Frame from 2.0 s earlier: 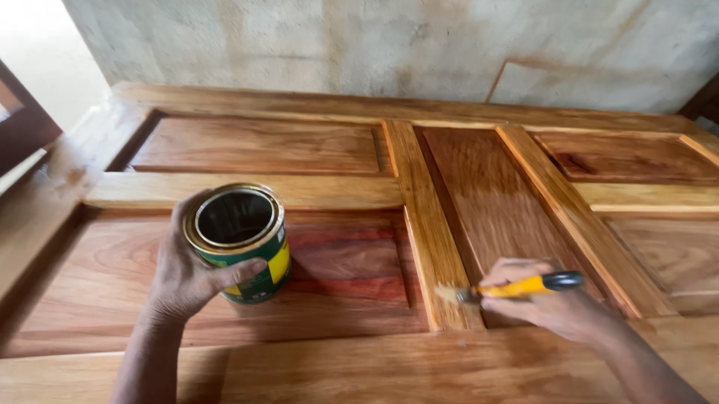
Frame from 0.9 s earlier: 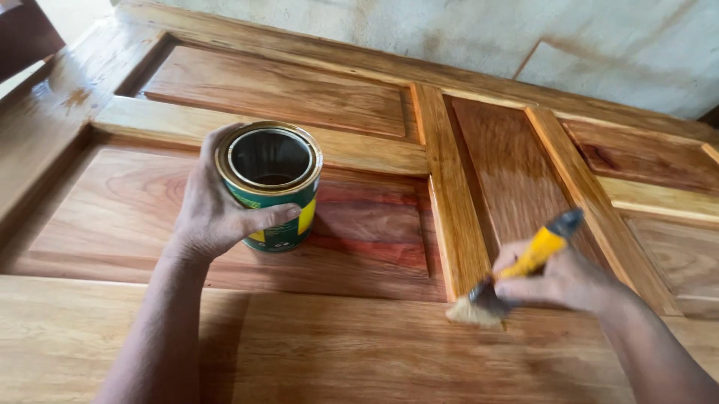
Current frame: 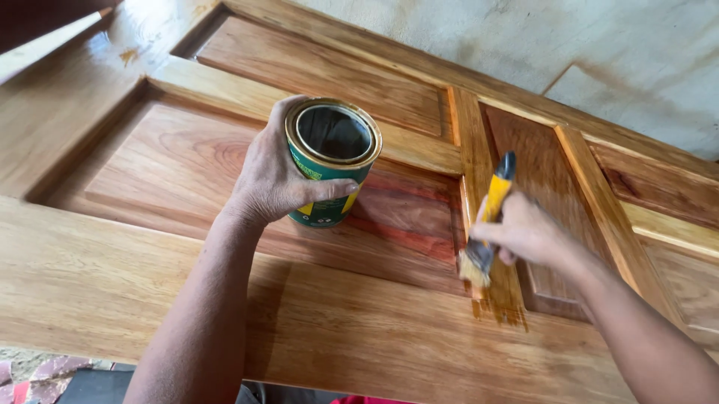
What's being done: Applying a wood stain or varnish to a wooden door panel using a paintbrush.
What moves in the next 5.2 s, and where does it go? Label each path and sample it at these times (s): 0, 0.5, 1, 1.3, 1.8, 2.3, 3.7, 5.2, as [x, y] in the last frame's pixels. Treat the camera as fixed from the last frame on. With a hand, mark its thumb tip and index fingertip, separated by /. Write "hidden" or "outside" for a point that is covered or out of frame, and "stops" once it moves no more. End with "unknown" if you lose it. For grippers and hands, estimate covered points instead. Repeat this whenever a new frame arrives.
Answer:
green and yellow varnish can: [330, 159] [329, 157] [329, 163] [327, 161] [328, 164] [326, 162] [246, 123] [250, 126]
yellow-handled paintbrush: [489, 219] [515, 213] [503, 170] [479, 176] [455, 160] [453, 162] [436, 233] [425, 247]
left hand: [352, 186]/[309, 97] [352, 185]/[307, 97] [350, 188]/[311, 102] [350, 188]/[309, 101] [349, 191]/[308, 103] [348, 190]/[307, 105] [289, 134]/[205, 64] [294, 138]/[212, 71]
right hand: [476, 233]/[485, 234] [494, 215]/[496, 218] [487, 170]/[490, 172] [464, 178]/[477, 177] [452, 176]/[454, 169] [453, 181]/[464, 169] [417, 252]/[416, 243] [404, 268]/[405, 257]

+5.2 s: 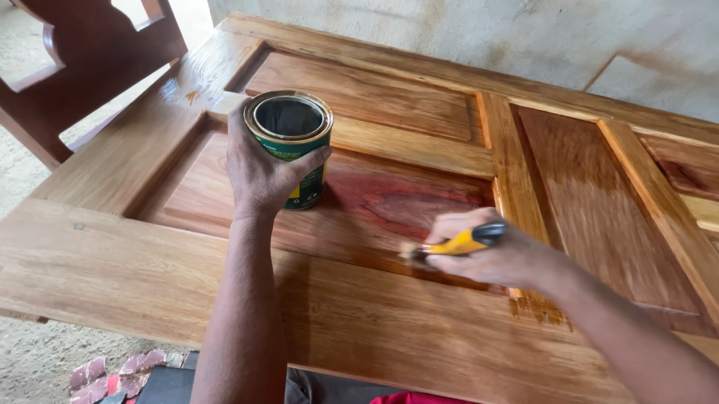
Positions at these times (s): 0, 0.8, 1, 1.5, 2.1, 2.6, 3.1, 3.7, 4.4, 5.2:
yellow-handled paintbrush: [452, 246] [493, 236] [441, 236] [549, 227] [477, 201] [471, 196] [523, 195] [451, 168] [411, 170] [414, 191]
right hand: [432, 266]/[433, 256] [476, 240]/[485, 247] [418, 238]/[434, 240] [523, 235]/[533, 236] [460, 204]/[464, 208] [452, 200]/[458, 210] [501, 198]/[509, 202] [435, 169]/[438, 174] [393, 172]/[397, 178] [391, 193]/[400, 201]

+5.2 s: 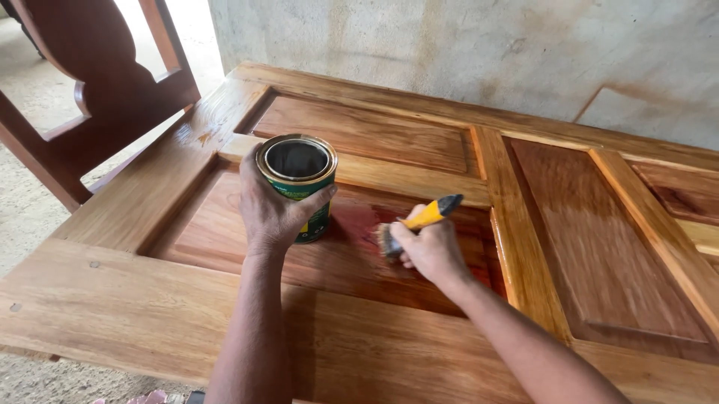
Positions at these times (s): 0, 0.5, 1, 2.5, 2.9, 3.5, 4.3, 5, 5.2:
yellow-handled paintbrush: [416, 222] [535, 239] [490, 263] [489, 255] [520, 267] [519, 327] [609, 347] [487, 290] [534, 273]
left hand: [332, 189]/[263, 145] [328, 191]/[262, 149] [324, 195]/[264, 154] [323, 195]/[266, 156] [323, 195]/[268, 155] [318, 196]/[265, 159] stops
right hand: [394, 225]/[403, 232] [510, 247]/[521, 252] [493, 296]/[512, 287] [493, 266]/[505, 279] [501, 280]/[516, 281] [495, 324]/[509, 331] [580, 356]/[580, 346] [486, 293]/[503, 290] [526, 298]/[526, 289]

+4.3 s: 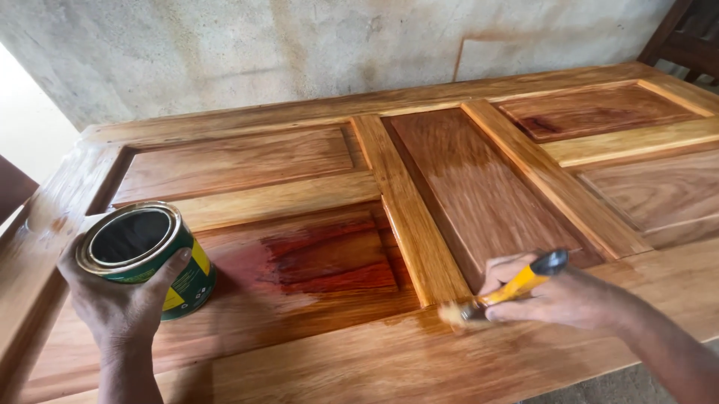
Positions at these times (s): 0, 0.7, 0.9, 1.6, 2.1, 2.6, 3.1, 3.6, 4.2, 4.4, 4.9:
green and yellow varnish can: [146, 258] [144, 259] [146, 258] [138, 259] [144, 257] [149, 259] [210, 259] [233, 265] stops
yellow-handled paintbrush: [501, 293] [394, 277] [423, 249] [451, 198] [485, 226] [543, 249] [578, 245] [502, 263] [531, 265] [499, 268] [510, 219]
left hand: [183, 254]/[88, 241] [182, 251]/[89, 234] [183, 252]/[94, 238] [177, 260]/[120, 242] [185, 252]/[156, 231] [187, 254]/[164, 234] [245, 263]/[162, 227] [269, 269]/[192, 229] [272, 270]/[200, 228] [272, 272]/[197, 229] [273, 273]/[195, 225]
right hand: [480, 311]/[481, 300] [394, 280]/[406, 272] [422, 275]/[421, 266] [439, 205]/[447, 210] [473, 236]/[475, 239] [526, 274]/[526, 263] [561, 261]/[564, 253] [495, 282]/[493, 268] [526, 272]/[528, 261] [488, 284]/[486, 271] [491, 233]/[500, 225]

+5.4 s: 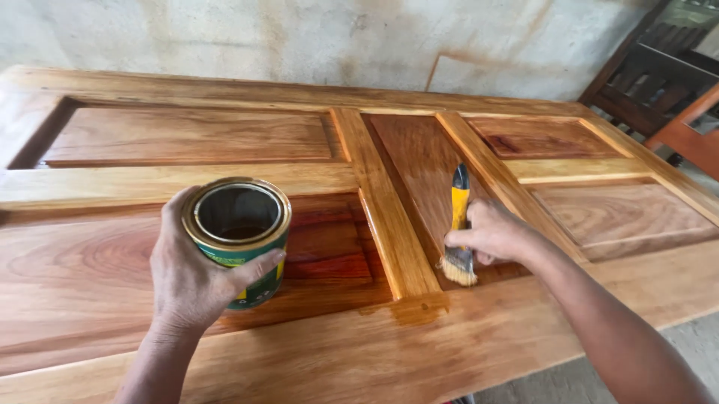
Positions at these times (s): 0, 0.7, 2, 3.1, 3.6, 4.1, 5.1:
green and yellow varnish can: [239, 240] [240, 241] [241, 239] [232, 239] [234, 231] [236, 223] [254, 225]
yellow-handled paintbrush: [458, 224] [451, 222] [477, 215] [427, 159] [554, 197] [508, 163] [408, 159]
left hand: [274, 250]/[192, 188] [270, 261]/[199, 198] [261, 265]/[203, 198] [241, 269]/[191, 205] unknown
right hand: [448, 242]/[461, 243] [442, 226]/[454, 230] [469, 223]/[468, 224] [419, 167]/[422, 168] [538, 206]/[543, 211] [500, 169]/[505, 177] [406, 168]/[420, 174]

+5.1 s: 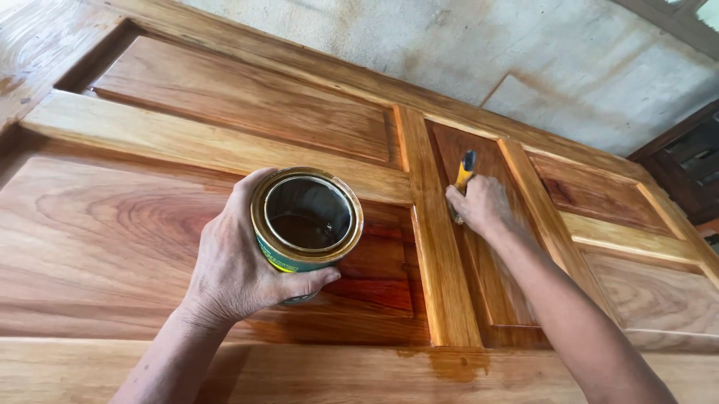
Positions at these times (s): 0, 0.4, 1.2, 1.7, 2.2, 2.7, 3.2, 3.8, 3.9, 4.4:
green and yellow varnish can: [303, 232] [302, 226] [299, 213] [302, 227] [372, 239] [495, 259] [503, 238] [509, 229] stops
yellow-handled paintbrush: [462, 185] [505, 271] [419, 224] [518, 343] [554, 312] [561, 232] [609, 290] [602, 292] [584, 282] [569, 294]
left hand: [333, 274]/[273, 170] [332, 261]/[272, 162] [330, 258]/[266, 156] [338, 257]/[272, 162] [401, 265]/[335, 179] [523, 264]/[460, 214] [520, 247]/[484, 205] [528, 240]/[486, 196] stops
right hand: [456, 193]/[469, 205] [484, 272]/[496, 275] [405, 230]/[425, 237] [505, 340]/[503, 346] [545, 315]/[541, 315] [549, 249]/[543, 249] [599, 306]/[592, 302] [598, 314]/[589, 308] [584, 306]/[573, 299] [560, 313]/[559, 312]

